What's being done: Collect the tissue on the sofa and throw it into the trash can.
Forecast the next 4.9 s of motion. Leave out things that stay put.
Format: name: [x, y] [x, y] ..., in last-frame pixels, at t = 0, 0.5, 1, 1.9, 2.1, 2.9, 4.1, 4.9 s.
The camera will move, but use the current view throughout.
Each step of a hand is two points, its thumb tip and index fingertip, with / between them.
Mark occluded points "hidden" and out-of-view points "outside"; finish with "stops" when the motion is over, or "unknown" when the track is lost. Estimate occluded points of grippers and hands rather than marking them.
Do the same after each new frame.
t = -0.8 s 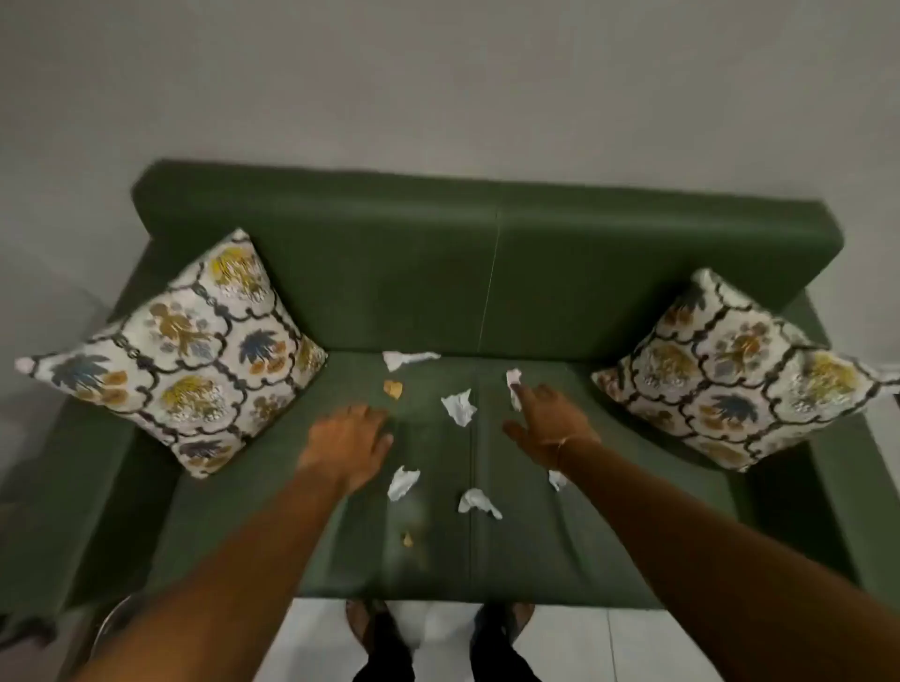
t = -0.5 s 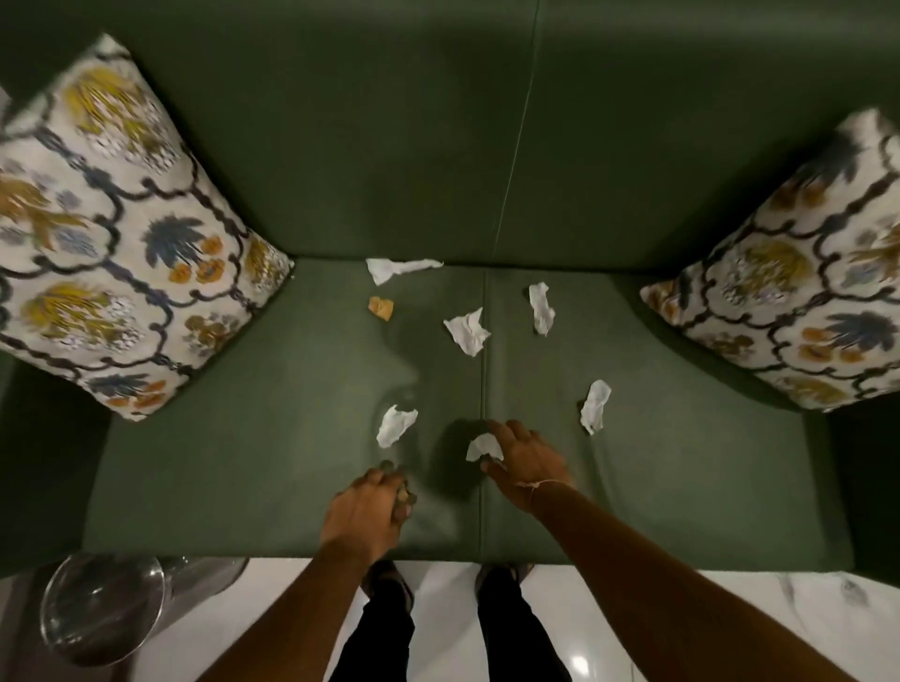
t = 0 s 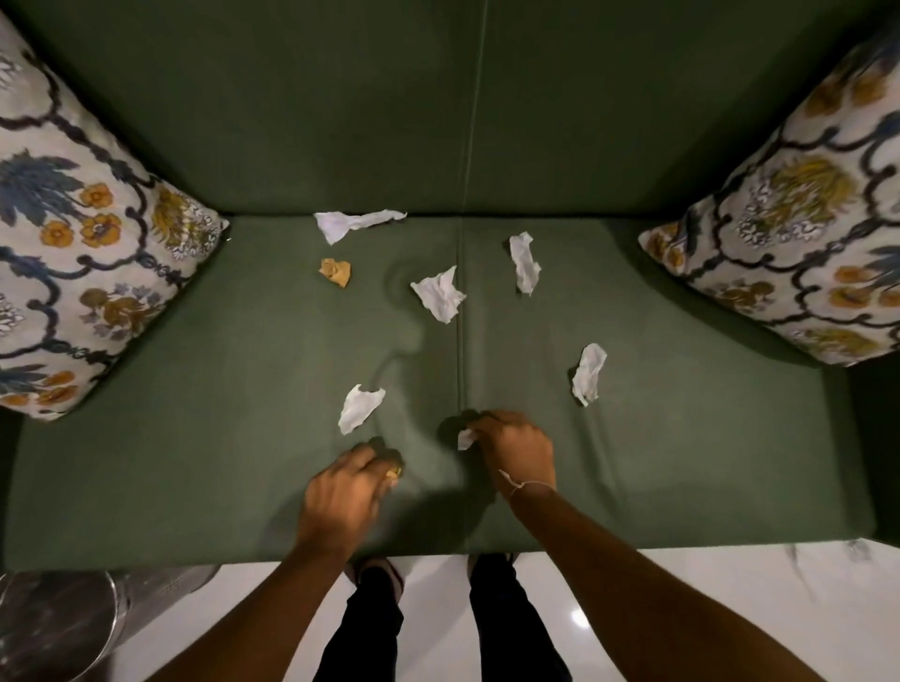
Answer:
crumpled white tissue: [359, 408] [368, 393] [291, 472] hidden hidden hidden hidden hidden
crumpled white tissue: [467, 439] [557, 387] [414, 449] hidden hidden hidden hidden hidden
crumpled white tissue: [588, 373] [584, 362] [419, 470] hidden hidden hidden hidden hidden
crumpled white tissue: [439, 294] [439, 294] [439, 294] [439, 294] [439, 294] [439, 294] [346, 286] [211, 412]
crumpled white tissue: [523, 263] [523, 263] [523, 263] [523, 263] [523, 263] [523, 263] [341, 241] [278, 335]
long twisted white tissue: [354, 222] [354, 222] [354, 222] [354, 222] [354, 222] [354, 222] [329, 226] [268, 337]
small orange scrap: [392, 474] [378, 407] [290, 459] hidden hidden hidden hidden hidden
left hand: [385, 483]/[385, 479] [383, 409]/[382, 404] [291, 474]/[289, 461] [10, 660]/[23, 649] outside [302, 405]/[312, 384] [338, 287]/[344, 275] [190, 419]/[190, 395]
right hand: [476, 440]/[469, 435] [564, 393]/[558, 377] [417, 447]/[410, 444] [28, 616]/[66, 596] [25, 621]/[52, 605] [404, 377]/[404, 357] [365, 242]/[347, 230] [275, 350]/[263, 347]

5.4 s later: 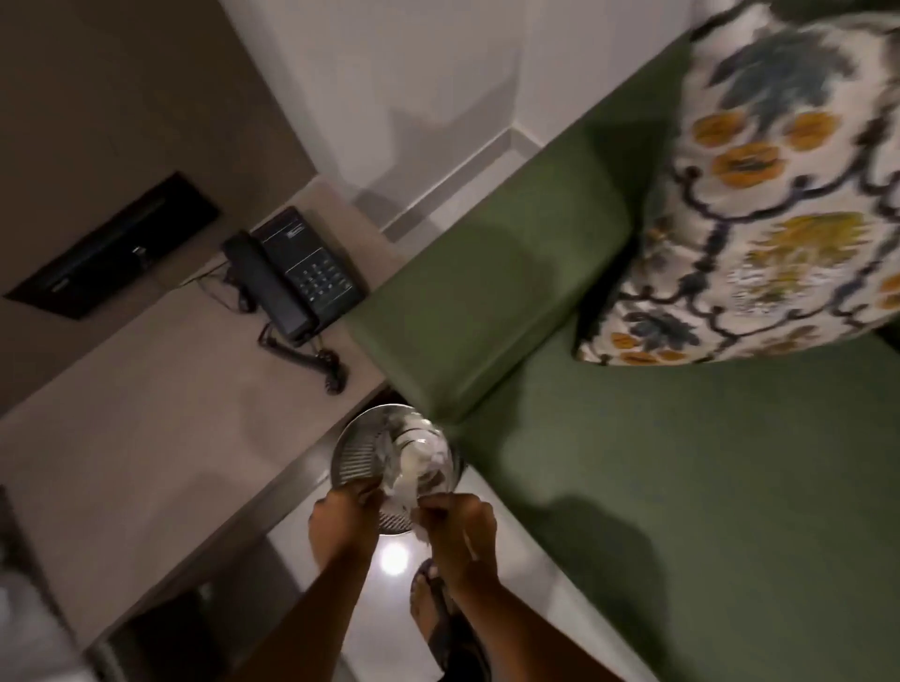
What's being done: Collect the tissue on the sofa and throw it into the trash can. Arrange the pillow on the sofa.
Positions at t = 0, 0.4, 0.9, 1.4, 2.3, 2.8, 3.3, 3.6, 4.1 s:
crumpled white tissue: [390, 495] [375, 462] hidden hidden hidden hidden hidden hidden hidden
crumpled white tissue: [416, 512] [396, 473] hidden hidden hidden hidden hidden hidden hidden
long twisted white tissue: [406, 487] [395, 458] hidden hidden hidden hidden hidden hidden hidden
floral patterned pillow: [766, 211] [766, 211] [766, 211] [751, 215] [897, 306] [793, 302] stops
left hand: [383, 493]/[375, 491] [363, 477]/[361, 476] [453, 469]/[455, 451] [772, 281]/[707, 244] outside outside outside outside outside
right hand: [417, 513]/[410, 521] [398, 481]/[406, 467] [539, 481]/[531, 453] outside outside outside unknown

